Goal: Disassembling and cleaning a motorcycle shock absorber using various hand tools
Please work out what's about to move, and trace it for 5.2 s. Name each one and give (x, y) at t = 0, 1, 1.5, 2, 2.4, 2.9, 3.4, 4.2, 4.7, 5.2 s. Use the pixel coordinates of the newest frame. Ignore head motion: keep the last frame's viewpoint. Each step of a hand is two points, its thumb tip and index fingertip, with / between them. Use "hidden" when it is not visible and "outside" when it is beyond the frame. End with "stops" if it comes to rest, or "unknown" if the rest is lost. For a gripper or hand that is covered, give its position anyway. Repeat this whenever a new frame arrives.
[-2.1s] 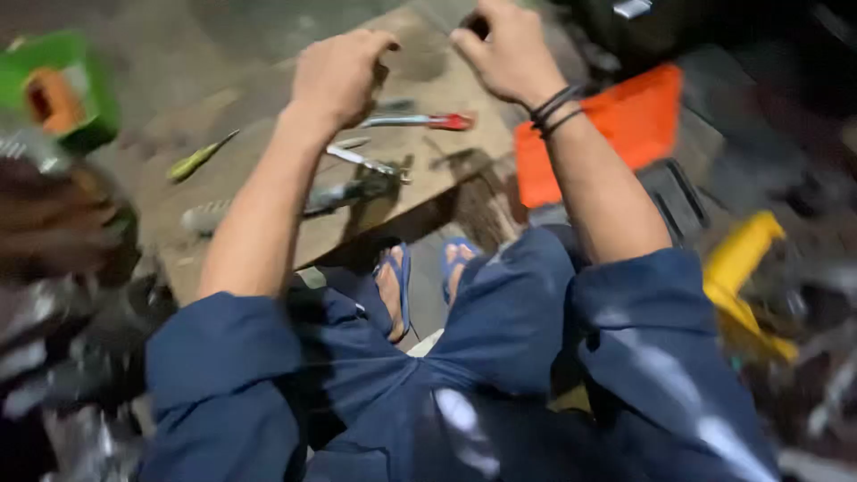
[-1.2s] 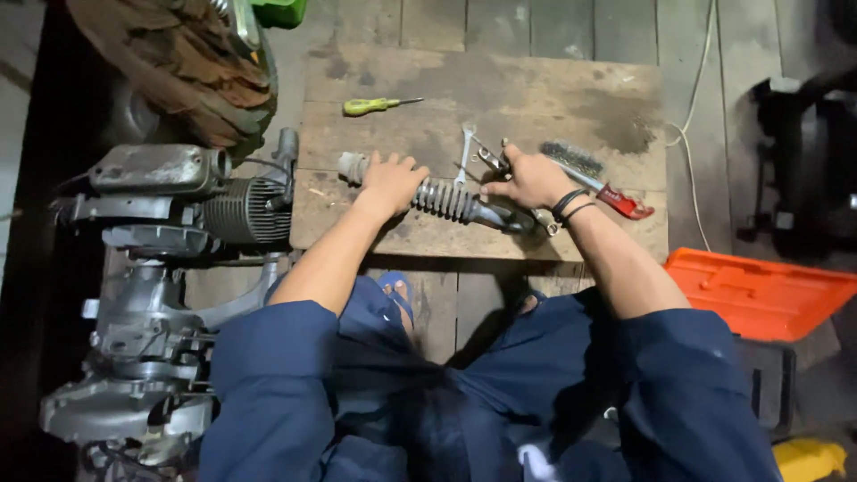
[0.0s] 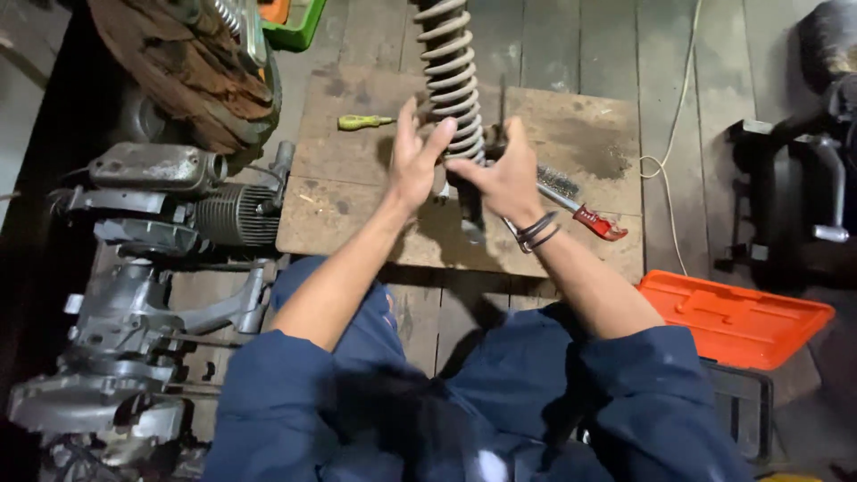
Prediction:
coil-spring shock absorber: (455, 96) (394, 108) (394, 116) (404, 134) (465, 146) (490, 168) (473, 177) (463, 173) (478, 174) (472, 187)
grey shock absorber cap with sleeve: hidden hidden (331, 12) (393, 35) (482, 75) (519, 73) (479, 72) (477, 93) (495, 91) (476, 90)
black-handled screwdriver: (501, 127) (481, 184) (476, 199) (509, 153) (523, 149) (533, 152) (503, 195) (508, 150) (510, 195) (512, 198)
left hand: (466, 113)/(420, 86) (378, 92)/(430, 89) (399, 92)/(415, 100) (440, 133)/(435, 126) (497, 162)/(461, 130) (481, 162)/(481, 135) (475, 152)/(474, 126) (503, 174)/(459, 126) (500, 186)/(470, 127) (509, 195)/(481, 127)
right hand: (444, 162)/(493, 137) (449, 218)/(474, 195) (449, 226)/(478, 207) (502, 168)/(497, 152) (502, 165)/(512, 160) (503, 153)/(520, 153) (503, 158)/(490, 155) (508, 155)/(501, 142) (514, 149)/(507, 134) (515, 145)/(501, 111)

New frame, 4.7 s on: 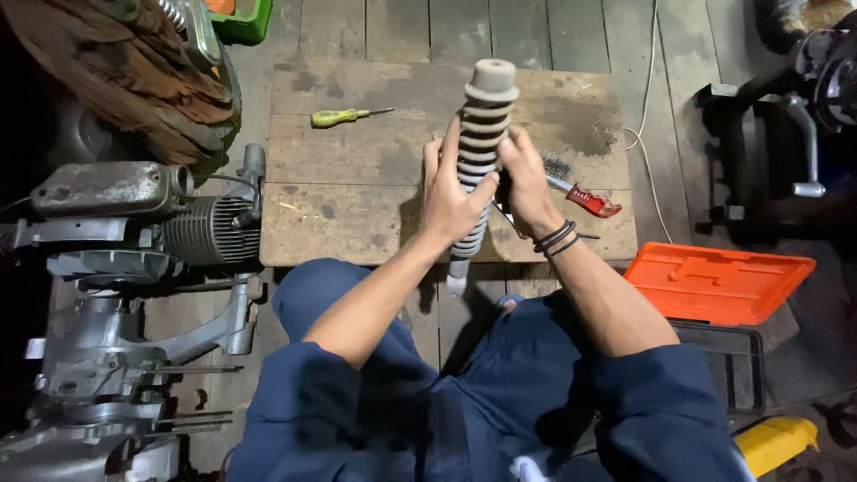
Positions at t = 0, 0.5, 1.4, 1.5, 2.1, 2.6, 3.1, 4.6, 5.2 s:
coil-spring shock absorber: (475, 171) (478, 188) (447, 148) (449, 149) (454, 151) (455, 151) (463, 134) (468, 128) (454, 127)
grey shock absorber cap with sleeve: (493, 82) (484, 84) (453, 62) (455, 62) (464, 71) (466, 71) (480, 44) (515, 55) (488, 53)
black-handled screwdriver: (503, 187) (501, 190) (484, 140) (482, 145) (485, 151) (480, 151) (498, 124) (495, 139) (476, 155)
left hand: (494, 179)/(457, 119) (507, 189)/(468, 119) (480, 134)/(431, 94) (480, 135)/(429, 94) (488, 143)/(438, 102) (490, 143)/(436, 99) (491, 125)/(449, 75) (499, 112)/(474, 69) (482, 115)/(445, 73)
right hand: (505, 140)/(493, 123) (508, 136)/(489, 100) (501, 163)/(500, 123) (499, 166)/(494, 128) (502, 165)/(499, 124) (502, 168)/(498, 129) (545, 149)/(532, 107) (533, 157)/(533, 111) (511, 166)/(510, 125)

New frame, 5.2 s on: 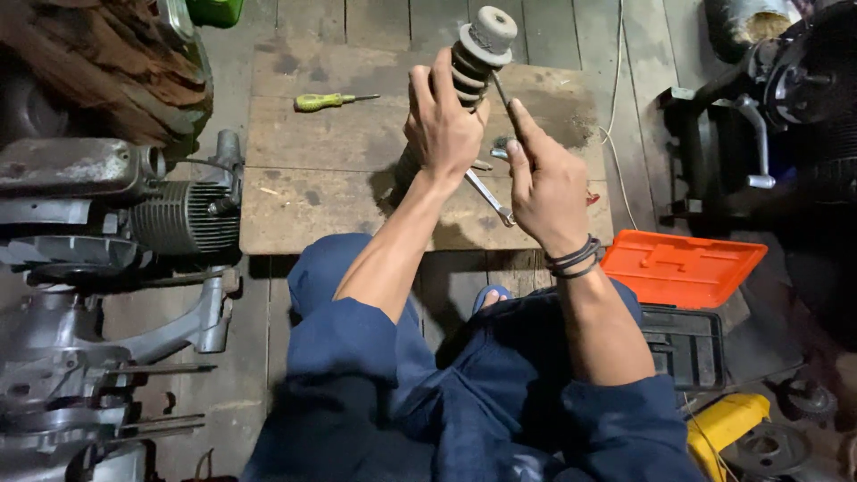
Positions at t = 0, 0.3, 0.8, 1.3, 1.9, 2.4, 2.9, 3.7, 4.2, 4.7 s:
coil-spring shock absorber: (453, 110) (450, 106) (449, 101) (439, 97) (441, 102) (443, 113) (415, 147) (375, 160) (368, 162) (374, 164)
grey shock absorber cap with sleeve: (489, 36) (485, 36) (472, 33) (458, 35) (462, 42) (466, 53) (506, 112) (526, 129) (537, 124) (553, 131)
black-handled screwdriver: (510, 112) (516, 114) (495, 117) (474, 115) (506, 115) (473, 176) (471, 197) stops
left hand: (480, 99)/(447, 53) (475, 94)/(449, 48) (472, 92)/(438, 46) (463, 90)/(415, 25) (464, 95)/(425, 33) (470, 110)/(437, 43) (471, 157)/(481, 88) (446, 170)/(462, 111) (435, 174)/(452, 113) (432, 176)/(454, 116)
right hand: (514, 145)/(514, 103) (518, 148)/(520, 109) (488, 143)/(499, 109) (468, 140)/(482, 108) (513, 147)/(508, 108) (476, 186)/(483, 172) (493, 137)/(496, 138) (559, 99)/(551, 127) (586, 93)/(590, 123) (582, 103)/(561, 113)

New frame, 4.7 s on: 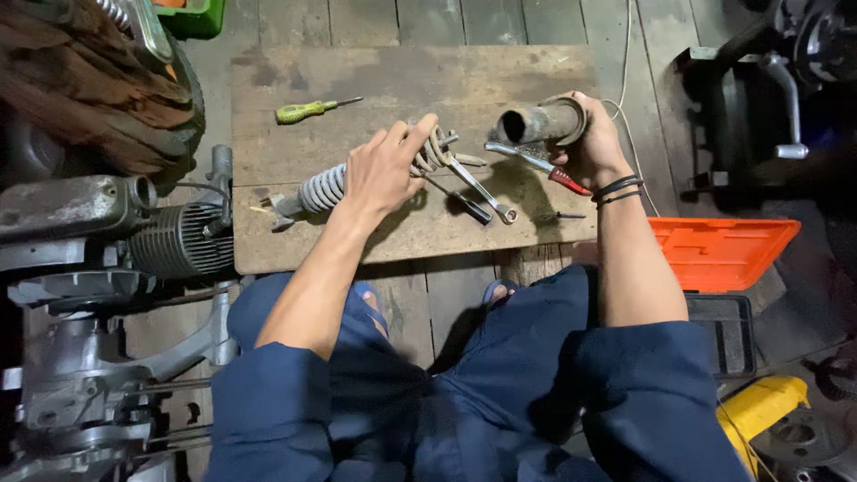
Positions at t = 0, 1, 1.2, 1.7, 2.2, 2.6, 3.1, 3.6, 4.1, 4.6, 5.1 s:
coil-spring shock absorber: (355, 177) (360, 174) (354, 164) (349, 173) (339, 172) (341, 176) (344, 178) (341, 179) (292, 139) (316, 149) (315, 147)
grey shock absorber cap with sleeve: (542, 123) (525, 92) (505, 91) (475, 78) (456, 90) stops
left hand: (418, 182)/(432, 120) (425, 187)/(423, 113) (404, 167)/(401, 95) (409, 176)/(397, 107) (397, 177)/(382, 111) (398, 177)/(387, 119) (402, 183)/(393, 120) (402, 180)/(390, 120) (308, 112)/(209, 68) (248, 99)/(253, 95) (253, 92)/(226, 84)
right hand: (573, 90)/(551, 101) (553, 75)/(534, 101) (540, 90)/(545, 92) (488, 107)/(499, 82) (470, 123)/(477, 97) (471, 126)/(484, 95) (443, 136)/(449, 124) (439, 141)/(448, 129) (411, 160)/(415, 134) (405, 217)/(417, 204) (398, 210)/(412, 199)

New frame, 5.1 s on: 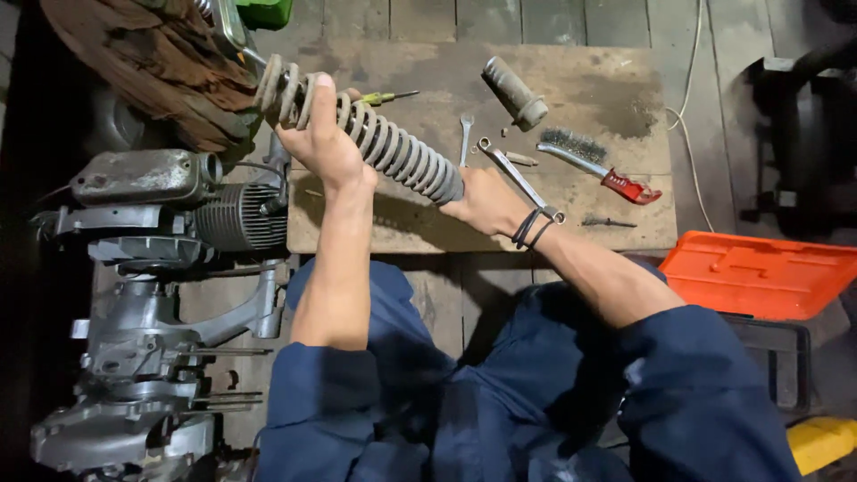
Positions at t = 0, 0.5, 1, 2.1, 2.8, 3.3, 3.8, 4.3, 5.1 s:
coil-spring shock absorber: (372, 138) (384, 112) (359, 110) (461, 115) (452, 142) (423, 149) (418, 153) (407, 154) (410, 152)
black-handled screwdriver: (500, 191) (500, 191) (500, 191) (502, 132) (485, 129) (474, 172) (450, 200) (439, 200) (430, 194)
left hand: (324, 82)/(300, 73) (407, 94)/(343, 128) (339, 79)/(378, 90) (472, 133)/(476, 95) (453, 219)/(443, 224) (418, 221)/(410, 219) (409, 226)/(396, 214) (401, 229)/(392, 214) (401, 229)/(390, 214)
right hand: (443, 205)/(458, 196) (449, 182)/(473, 164) (509, 158)/(524, 153) (465, 166)/(481, 118) (458, 128)/(469, 143) (480, 184)/(482, 176) (477, 219)/(466, 204) (462, 217)/(461, 208) (443, 208)/(449, 205)

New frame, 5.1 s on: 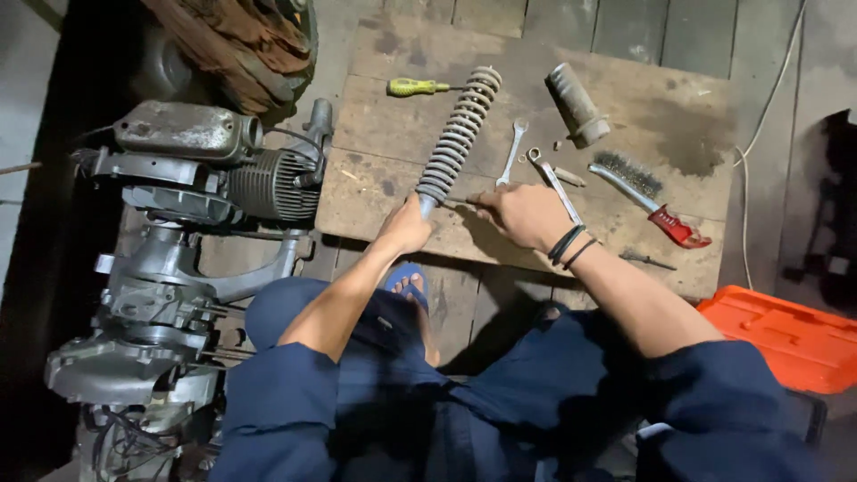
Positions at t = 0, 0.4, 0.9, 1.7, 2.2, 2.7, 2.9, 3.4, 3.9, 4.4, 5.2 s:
coil-spring shock absorber: (454, 147) (454, 149) (456, 150) (467, 159) (469, 157) (463, 156) (466, 158) (452, 147) (449, 143) (452, 144) (460, 148)
black-handled screwdriver: (471, 204) (471, 215) (470, 223) (478, 208) (474, 205) (471, 211) (503, 193) (480, 206) (468, 199) (459, 194) (458, 224)
left hand: (430, 225)/(421, 207) (433, 221)/(422, 205) (434, 221)/(421, 207) (442, 224)/(423, 211) (438, 218)/(420, 209) (435, 215)/(421, 211) (440, 218)/(420, 203) (429, 208)/(412, 204) (430, 207)/(409, 201) (429, 209)/(407, 200) (422, 207)/(412, 200)
right hand: (478, 214)/(485, 210) (483, 227)/(485, 219) (473, 236)/(473, 224) (485, 216)/(486, 212) (481, 208)/(481, 206) (477, 219)/(478, 211) (507, 210)/(515, 187) (491, 217)/(493, 208) (474, 208)/(471, 200) (468, 204)/(473, 201) (457, 236)/(455, 215)

